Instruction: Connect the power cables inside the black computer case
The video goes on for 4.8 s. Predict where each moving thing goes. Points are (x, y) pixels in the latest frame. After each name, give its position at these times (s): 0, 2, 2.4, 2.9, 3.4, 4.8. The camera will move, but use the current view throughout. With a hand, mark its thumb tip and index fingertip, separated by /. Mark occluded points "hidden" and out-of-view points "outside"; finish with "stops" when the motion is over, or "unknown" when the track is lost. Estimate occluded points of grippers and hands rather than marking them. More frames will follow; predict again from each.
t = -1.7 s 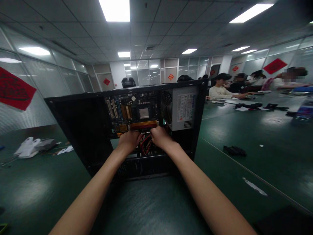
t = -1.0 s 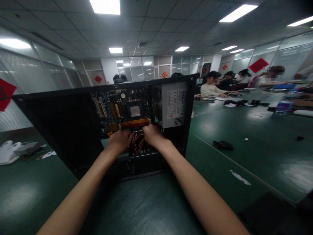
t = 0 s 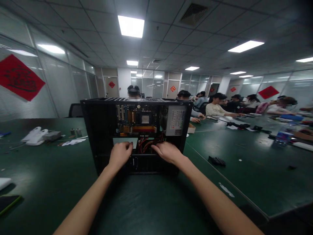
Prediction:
left hand: (133, 143)/(131, 151) (125, 141)/(125, 140) (137, 143)/(131, 148) (150, 154)/(138, 154) (146, 154)/(137, 153) (141, 137)/(140, 137)
right hand: (151, 148)/(157, 151) (125, 177)/(122, 172) (151, 153)/(155, 152) (159, 150)/(166, 150) (157, 151)/(165, 151) (148, 138)/(145, 135)

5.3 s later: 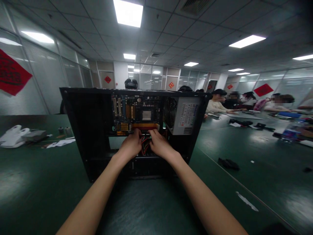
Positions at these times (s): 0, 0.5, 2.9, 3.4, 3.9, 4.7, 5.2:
black computer case: (136, 133) (136, 133) hidden hidden (111, 141) (127, 139) (133, 137)
multicolored power cable bundle: (145, 144) (146, 145) hidden hidden (151, 148) stops

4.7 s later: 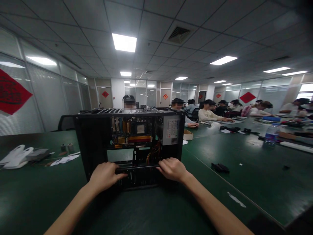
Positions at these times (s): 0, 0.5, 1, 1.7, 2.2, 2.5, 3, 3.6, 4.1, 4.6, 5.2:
multicolored power cable bundle: (152, 157) (152, 157) (147, 152) (145, 150) (149, 143) (146, 151) (149, 146) (143, 149) (139, 149) (143, 146) (150, 144)
left hand: (126, 173)/(120, 174) (133, 170)/(126, 170) (127, 173)/(126, 170) (136, 157)/(137, 139) (140, 147)/(140, 129) (143, 151)/(147, 140) (142, 147)/(147, 136) (141, 149)/(147, 139) (136, 146)/(146, 135) (137, 146)/(146, 131) (146, 140)/(148, 133)
right hand: (159, 166)/(163, 165) (162, 161)/(167, 161) (144, 157)/(146, 156) (146, 150)/(144, 151) (146, 144)/(150, 153) (143, 156)/(146, 162) (143, 142)/(142, 142) (142, 144)/(137, 142) (140, 142)/(134, 138) (141, 145)/(135, 137) (148, 137)/(146, 130)

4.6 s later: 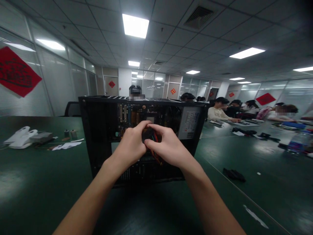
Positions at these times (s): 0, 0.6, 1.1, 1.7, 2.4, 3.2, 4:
multicolored power cable bundle: (153, 145) (159, 143) (158, 145) (156, 144) (148, 147) (149, 150) (149, 151)
left hand: (142, 142)/(154, 124) (153, 135)/(157, 126) (150, 136)/(155, 126) (149, 136)/(150, 134) (142, 141)/(147, 140) (145, 142)/(148, 141) (144, 142)/(145, 143)
right hand: (147, 141)/(141, 130) (156, 131)/(154, 123) (157, 134)/(153, 128) (155, 129)/(151, 124) (156, 140)/(152, 139) (158, 147)/(156, 146) (155, 147)/(154, 145)

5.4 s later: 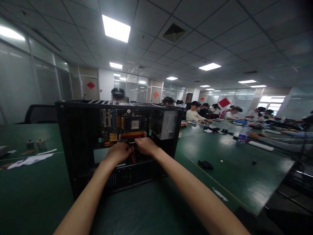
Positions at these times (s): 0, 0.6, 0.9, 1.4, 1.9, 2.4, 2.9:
left hand: (132, 148)/(128, 153) (131, 147)/(128, 149) (132, 145)/(130, 148) (131, 145)/(131, 147) (131, 145)/(132, 146) (132, 145)/(132, 146) (129, 157)/(125, 163)
right hand: (138, 145)/(137, 144) (138, 144)/(136, 144) (138, 144)/(137, 143) (138, 143)/(136, 143) (140, 145)/(137, 144) (141, 144)/(138, 144) (148, 146)/(150, 150)

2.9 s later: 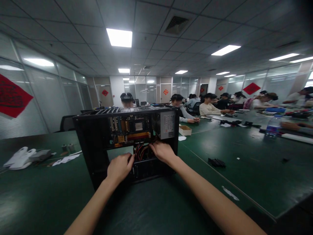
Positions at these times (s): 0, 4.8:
black computer case: (131, 146) (109, 156)
left hand: (134, 156)/(131, 161) (90, 156)/(94, 154)

